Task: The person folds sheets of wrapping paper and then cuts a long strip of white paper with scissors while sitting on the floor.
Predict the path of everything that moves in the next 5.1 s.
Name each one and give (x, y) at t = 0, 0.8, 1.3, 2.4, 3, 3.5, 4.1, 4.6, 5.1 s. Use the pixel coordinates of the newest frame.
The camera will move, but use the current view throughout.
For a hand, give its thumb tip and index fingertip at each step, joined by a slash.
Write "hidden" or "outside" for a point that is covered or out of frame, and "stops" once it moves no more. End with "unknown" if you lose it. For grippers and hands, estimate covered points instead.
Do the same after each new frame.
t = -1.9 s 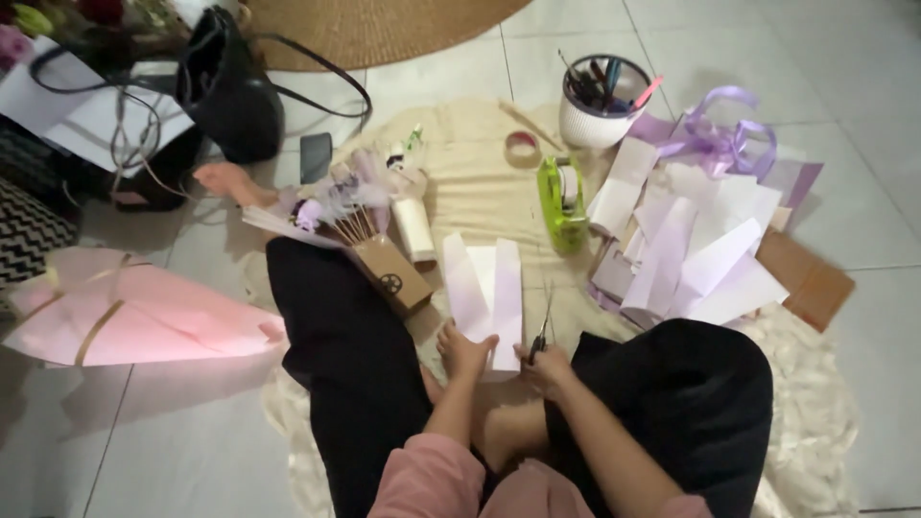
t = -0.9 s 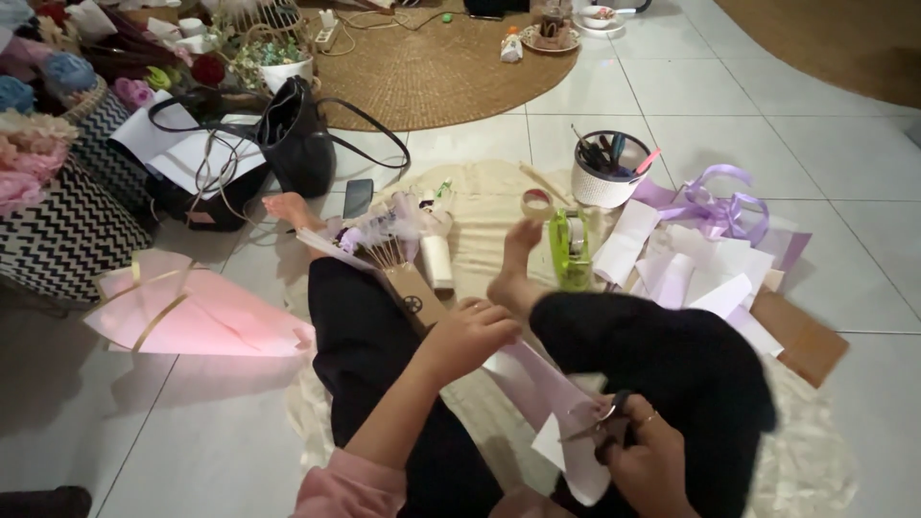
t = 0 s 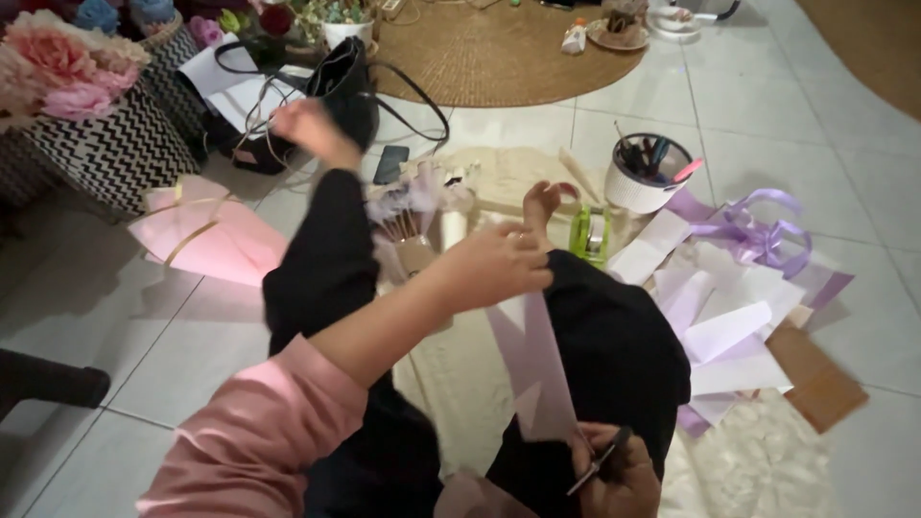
black-handled scissors: (600, 460) (606, 469) outside (577, 516) (628, 505) (567, 435) (553, 446) (578, 458) outside
folded lilac-white wrapping paper: (530, 353) (540, 329) (558, 300) (559, 304) (562, 308) (544, 309) (553, 332) (563, 329) (574, 304)
left hand: (523, 271)/(533, 281) (555, 248)/(559, 263) (548, 308)/(545, 301) (565, 417)/(561, 413) (570, 342)/(584, 356) (560, 354)/(576, 374) (559, 266)/(570, 276) (584, 249)/(598, 249) (538, 339)/(544, 309)
right hand: (573, 435)/(587, 446) (564, 496)/(569, 481) outside outside (579, 512)/(597, 510) (547, 435)/(563, 431) (554, 452)/(559, 446) (546, 474)/(573, 492) outside

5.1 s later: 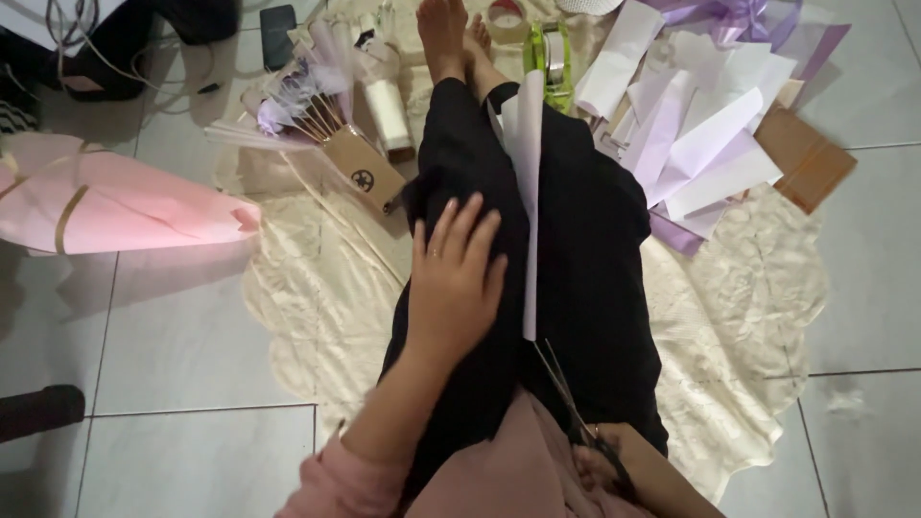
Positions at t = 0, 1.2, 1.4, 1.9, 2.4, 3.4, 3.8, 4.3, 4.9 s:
black-handled scissors: (573, 413) (584, 422) (585, 421) (584, 416) (580, 414) (579, 406) (580, 405) (582, 403) (581, 392)
folded lilac-white wrapping paper: (530, 201) (543, 218) (545, 218) (537, 206) (538, 204) (535, 210) stops
left hand: (497, 253)/(496, 217) (572, 330)/(543, 351) (566, 323)/(544, 347) (547, 282)/(575, 278) (559, 265)/(585, 263) (563, 319)/(541, 345) (566, 319)/(542, 342) (557, 311)/(541, 340) (545, 316)/(539, 341)
right hand: (569, 452)/(587, 463) (574, 455)/(571, 470) (573, 450)/(570, 467) (564, 451)/(582, 469) (562, 451)/(578, 463) (555, 435)/(592, 460) (564, 434)/(591, 468) (565, 431)/(588, 464) (564, 422)/(590, 454)

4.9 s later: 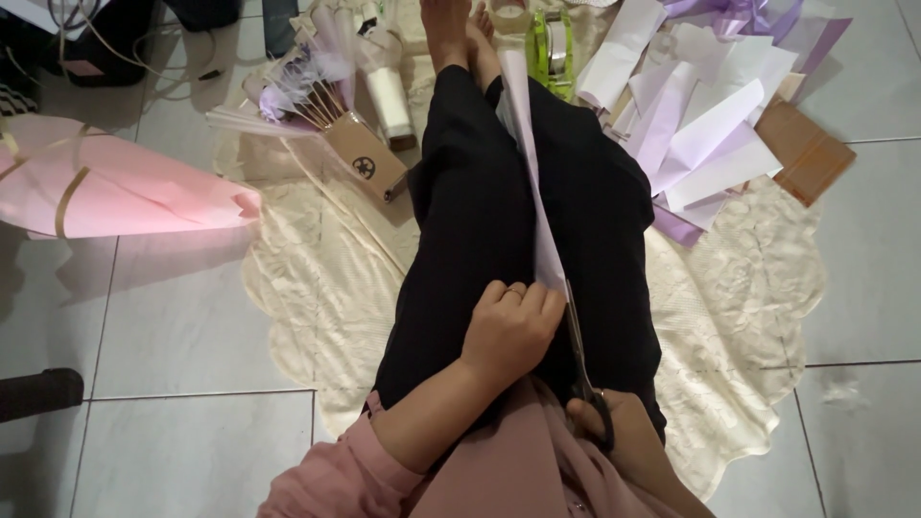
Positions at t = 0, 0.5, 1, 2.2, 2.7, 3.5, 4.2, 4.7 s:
black-handled scissors: (581, 368) (580, 349) (579, 319) (588, 241) (593, 200) (716, 85) (706, 213) (761, 235)
folded lilac-white wrapping paper: (534, 184) (535, 185) (541, 191) (556, 185) (561, 190) (563, 200) (563, 195) (548, 187)
narrow lilac paper strip: hidden hidden hidden hidden hidden hidden (665, 176) (746, 234)
left hand: (548, 290)/(541, 316) (549, 293)/(542, 319) (552, 298)/(546, 323) (566, 310)/(555, 334) (568, 311)/(556, 333) (569, 322)/(555, 347) (603, 335)/(565, 326) (608, 347)/(559, 298)
right hand: (565, 397)/(590, 429) (563, 376)/(579, 425) (561, 347)/(586, 395) (564, 275)/(593, 316) (581, 209)/(589, 258) (686, 91)/(660, 153) (693, 230)/(692, 211) (741, 237)/(764, 232)

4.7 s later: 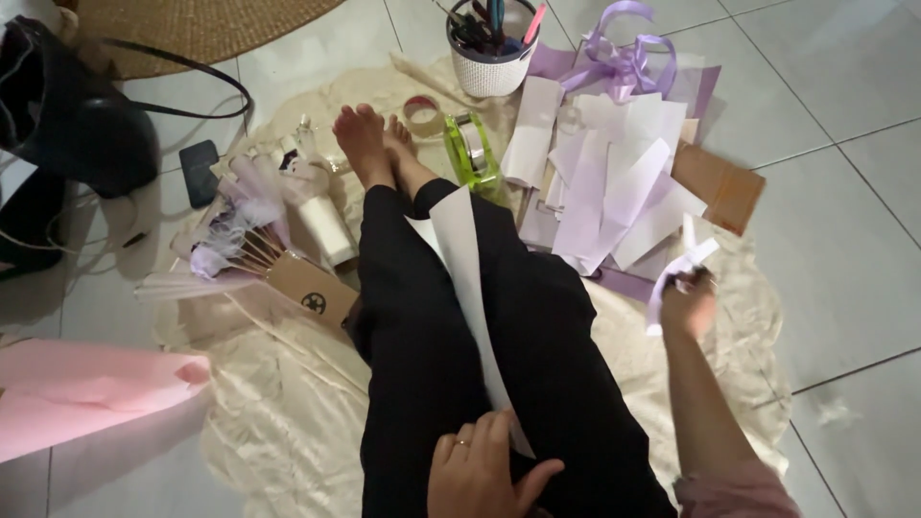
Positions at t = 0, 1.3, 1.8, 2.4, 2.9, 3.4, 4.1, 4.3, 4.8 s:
black-handled scissors: (688, 270) (774, 193) (583, 286) (503, 280) (588, 384) (485, 408) (574, 487) (561, 500) (551, 487)
folded lilac-white wrapping paper: (471, 302) (458, 449) (458, 449) (458, 449) (458, 449) (458, 449) hidden hidden hidden
narrow lilac paper strip: (673, 276) (630, 363) stops
V-folded lilac wrapping paper: (607, 201) (636, 159) (463, 272) (417, 278) (439, 326) (421, 289) (465, 289) (466, 292) (462, 297)
left hand: (565, 460)/(508, 414) (469, 330)/(447, 291) (384, 327)/(321, 262) (356, 338)/(378, 324) (404, 317)/(418, 333) (393, 282)/(409, 301) (430, 253)/(441, 273) (434, 253)/(442, 274) (468, 404)/(464, 375)
right hand: (671, 276)/(689, 266) (656, 200)/(708, 199) (500, 320)/(532, 302) (466, 322)/(480, 301) (522, 393)/(542, 378) (483, 391)/(487, 396) outside outside outside

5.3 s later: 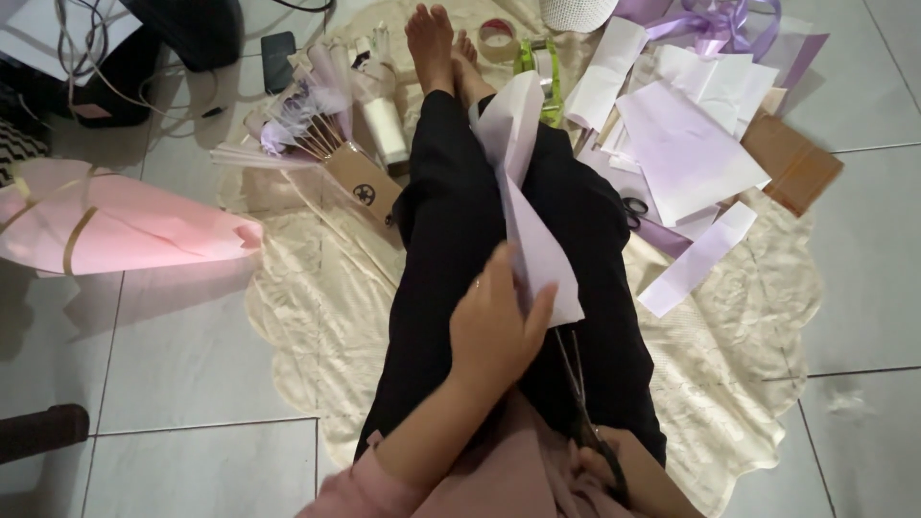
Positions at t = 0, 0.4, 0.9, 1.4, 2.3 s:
black-handled scissors: (583, 410) (589, 407) (580, 402) (574, 397) (574, 384)
V-folded lilac wrapping paper: (525, 209) (524, 195) (519, 187) stops
left hand: (548, 285)/(516, 247) (504, 222)/(519, 199) (532, 227)/(517, 162) (527, 315)/(520, 278) (533, 305)/(527, 299)
right hand: (573, 448)/(578, 468) (575, 441)/(581, 458) (564, 441)/(572, 452) (559, 430)/(573, 443) (570, 413)/(567, 438)

